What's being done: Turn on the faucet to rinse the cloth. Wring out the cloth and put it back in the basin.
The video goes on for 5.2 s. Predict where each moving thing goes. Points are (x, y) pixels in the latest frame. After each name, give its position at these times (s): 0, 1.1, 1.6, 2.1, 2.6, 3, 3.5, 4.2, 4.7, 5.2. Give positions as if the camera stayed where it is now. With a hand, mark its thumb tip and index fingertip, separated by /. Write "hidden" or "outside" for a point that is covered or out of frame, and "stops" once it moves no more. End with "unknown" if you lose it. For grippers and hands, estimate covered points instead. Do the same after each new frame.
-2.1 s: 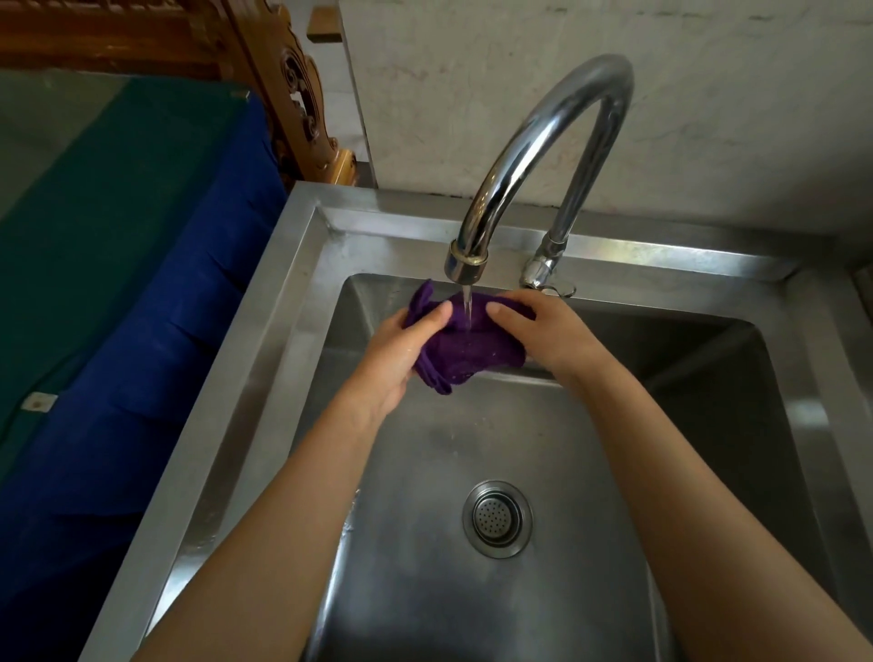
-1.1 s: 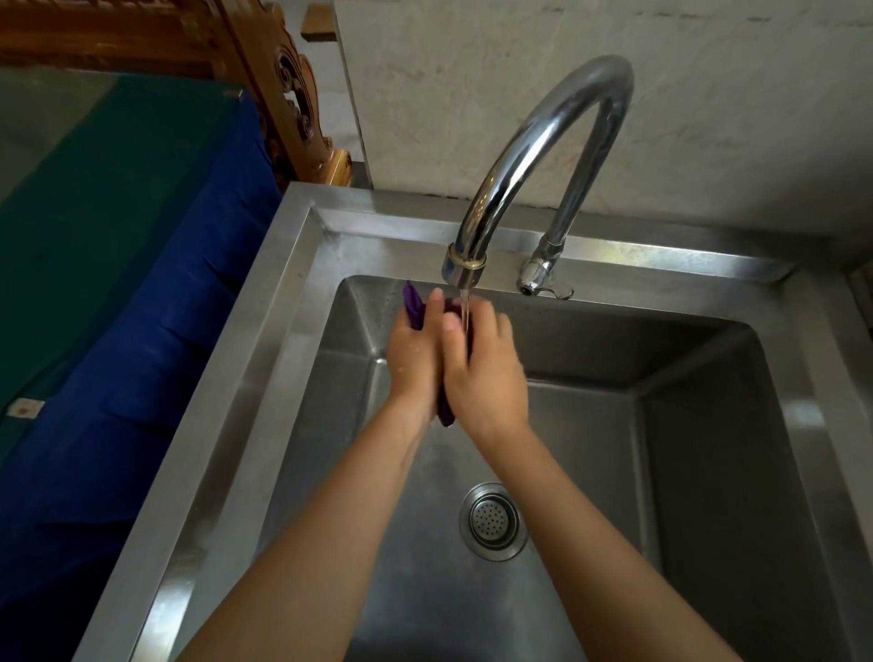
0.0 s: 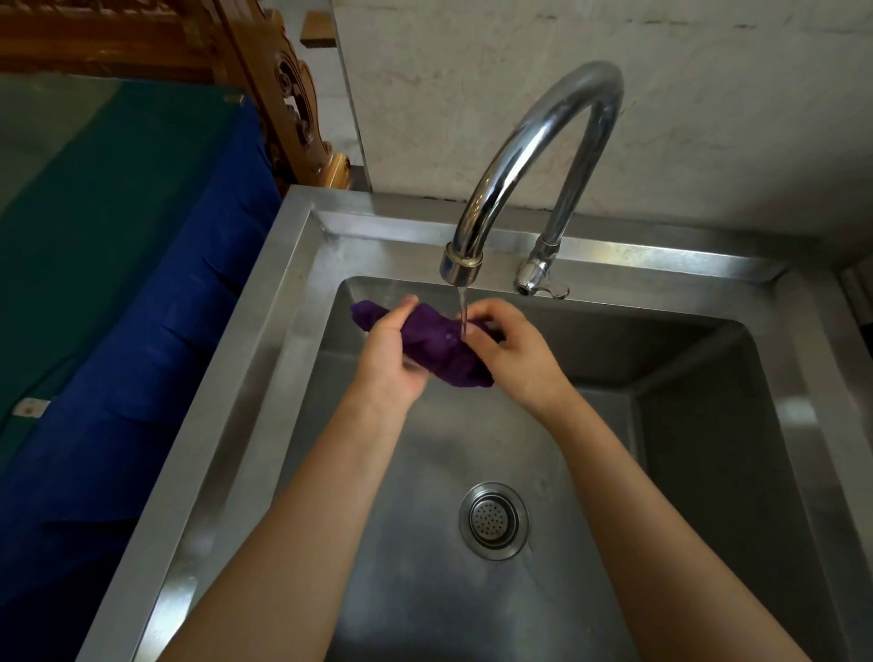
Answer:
purple cloth: (434, 344) (455, 349) (462, 352) (472, 340) (490, 344) (486, 343) (488, 349) (493, 389) (489, 406) (496, 394)
left hand: (420, 291)/(427, 305) (433, 298)/(459, 327) (435, 279)/(448, 328) (491, 314)/(487, 309) (480, 320)/(484, 321) (477, 319)/(482, 325) (475, 318)/(475, 329) (456, 362)/(456, 350) (475, 365)/(474, 349) (452, 386)/(471, 364)
right hand: (465, 324)/(455, 318) (467, 291)/(462, 320) (456, 321)/(450, 339) (501, 302)/(483, 298) (540, 251)/(528, 288) (535, 264)/(537, 294) (547, 268)/(522, 300) (520, 363)/(512, 351) (509, 411)/(495, 372) (552, 416)/(548, 398)

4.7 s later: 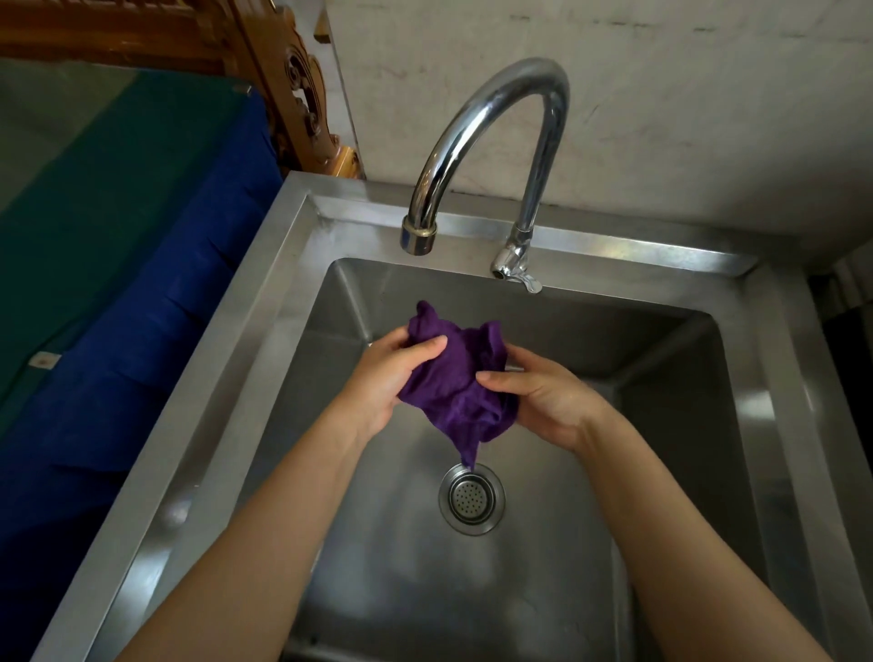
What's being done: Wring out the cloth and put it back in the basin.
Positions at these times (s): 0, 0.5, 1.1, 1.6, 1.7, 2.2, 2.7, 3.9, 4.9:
purple cloth: (457, 378) (463, 366) (463, 366) (458, 359) (465, 371) (475, 373) (477, 368) (460, 358) (473, 376)
left hand: (445, 340)/(447, 326) (424, 358)/(440, 338) (442, 320)/(456, 335) (434, 309)/(467, 339) (443, 313)/(465, 350) (459, 314)/(453, 362) (467, 350)/(462, 342) (456, 328)/(477, 347) (439, 308)/(471, 349)
right hand: (472, 381)/(466, 348) (515, 390)/(506, 369) (473, 365)/(468, 325) (466, 317)/(462, 328) (471, 314)/(472, 342) (488, 305)/(484, 352) (478, 329)/(485, 327) (447, 363)/(467, 317) (485, 325)/(478, 345)

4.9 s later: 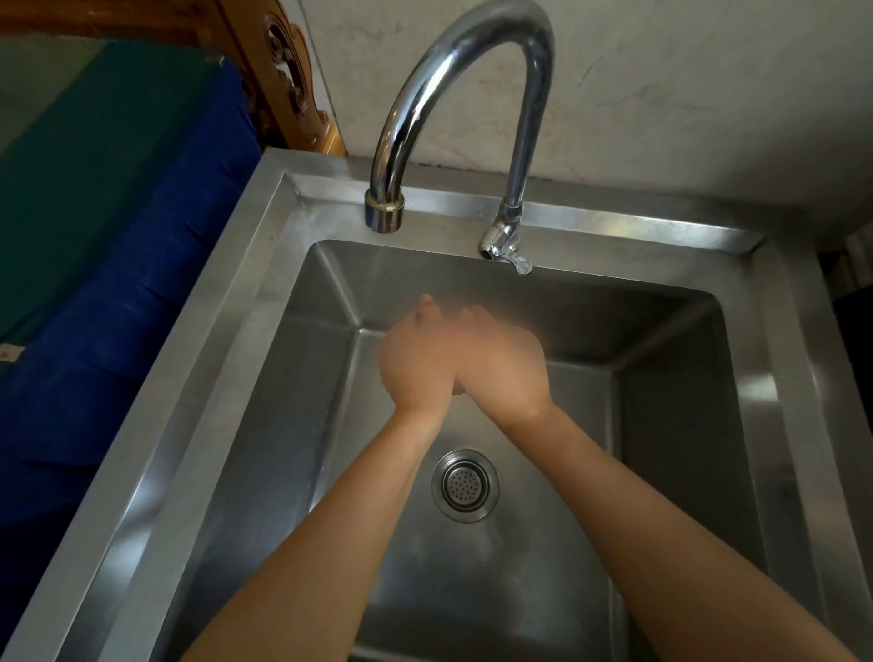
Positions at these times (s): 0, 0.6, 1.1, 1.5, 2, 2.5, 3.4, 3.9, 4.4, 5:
purple cloth: (456, 363) (459, 348) (437, 339) (434, 356) (418, 340) (424, 354) (440, 363) (439, 359) (475, 353) (556, 368)
left hand: (420, 291)/(453, 335) (439, 283)/(446, 338) (414, 276)/(437, 319) (403, 291)/(417, 344) (398, 280)/(453, 312) (390, 290)/(449, 315) (414, 295)/(435, 346) (429, 289)/(433, 344) (480, 276)/(455, 329) (560, 316)/(568, 291)
right hand: (467, 309)/(462, 330) (485, 308)/(462, 339) (439, 295)/(446, 308) (445, 303)/(448, 362) (420, 354)/(426, 316) (426, 316)/(431, 294) (446, 301)/(441, 331) (455, 304)/(442, 353) (492, 307)/(465, 352) (621, 320)/(587, 354)

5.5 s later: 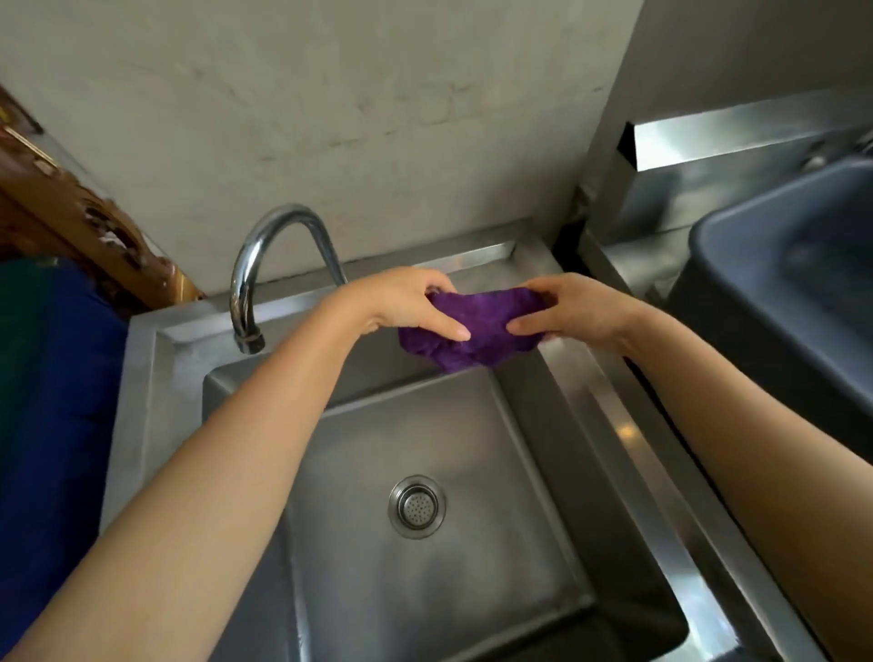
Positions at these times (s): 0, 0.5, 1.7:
purple cloth: (473, 328) (666, 235) outside
left hand: (472, 337)/(467, 311) (630, 239)/(623, 199) outside
right hand: (507, 332)/(496, 314) (722, 185)/(729, 119) outside

